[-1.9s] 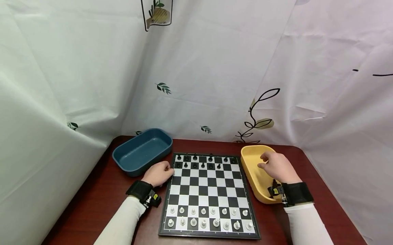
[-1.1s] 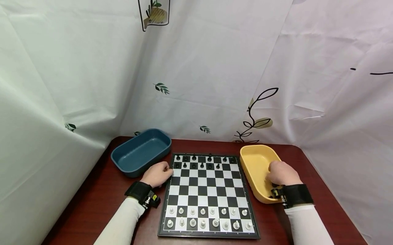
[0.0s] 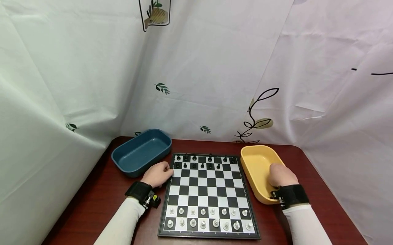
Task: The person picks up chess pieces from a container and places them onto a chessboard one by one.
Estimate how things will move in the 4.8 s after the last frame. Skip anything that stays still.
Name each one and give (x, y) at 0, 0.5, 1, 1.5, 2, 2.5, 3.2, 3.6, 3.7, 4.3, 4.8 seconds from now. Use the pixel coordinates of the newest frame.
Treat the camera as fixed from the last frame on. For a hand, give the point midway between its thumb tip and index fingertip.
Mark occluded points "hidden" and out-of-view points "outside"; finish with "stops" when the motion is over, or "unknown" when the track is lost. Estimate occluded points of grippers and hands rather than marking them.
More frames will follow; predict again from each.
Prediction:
right hand: (278, 179) (277, 177) (275, 173) (260, 160) (241, 156) (230, 162) (228, 166) (228, 167) (228, 167) (228, 167) (241, 161)

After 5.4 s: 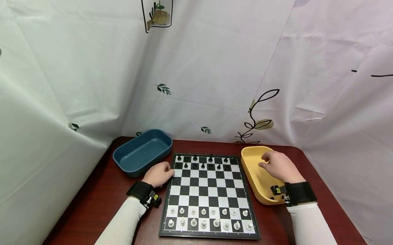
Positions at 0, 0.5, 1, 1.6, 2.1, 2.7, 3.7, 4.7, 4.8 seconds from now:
right hand: (264, 164) (271, 174) (273, 182) (276, 191) (279, 197) (280, 194) (282, 191) (267, 173) (264, 170)

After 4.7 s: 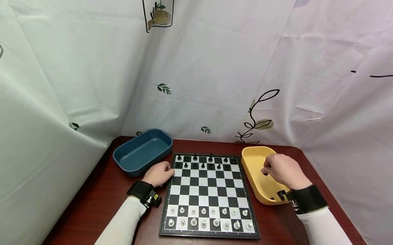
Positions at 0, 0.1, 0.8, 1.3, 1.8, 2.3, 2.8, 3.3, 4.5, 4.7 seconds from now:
black bishop: (265, 173) (263, 170) (236, 161) (220, 156) (217, 159) stops
right hand: (266, 172) (264, 170) (230, 153) (221, 157) (218, 159) (219, 159) (219, 157) (239, 150) (265, 186) (270, 195)

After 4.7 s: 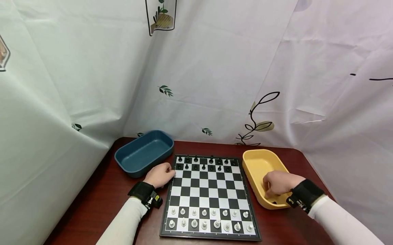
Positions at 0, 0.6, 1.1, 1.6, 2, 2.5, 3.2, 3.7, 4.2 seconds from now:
tall black chess piece: (274, 202) (275, 202) (270, 191) (265, 180) (262, 173) (263, 162) (232, 155) (210, 151) (204, 158)
right hand: (270, 197) (273, 202) (276, 203) (270, 189) (264, 178) (263, 163) (229, 149) (207, 153) (203, 158)

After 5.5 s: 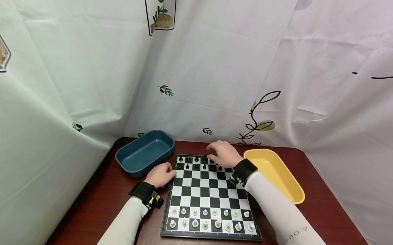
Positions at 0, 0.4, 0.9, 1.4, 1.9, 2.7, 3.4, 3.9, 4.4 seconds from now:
right hand: (209, 154) (226, 151) (251, 159) (264, 179) (274, 202) (283, 205) (273, 198) (265, 187) (263, 184)

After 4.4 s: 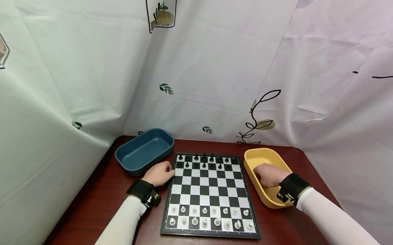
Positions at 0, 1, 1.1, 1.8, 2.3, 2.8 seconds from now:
black pawn: hidden (263, 152) (259, 150) (246, 152) (237, 165) (235, 167)
right hand: (263, 183) (259, 156) (255, 153) (242, 154) (239, 166) (239, 168)

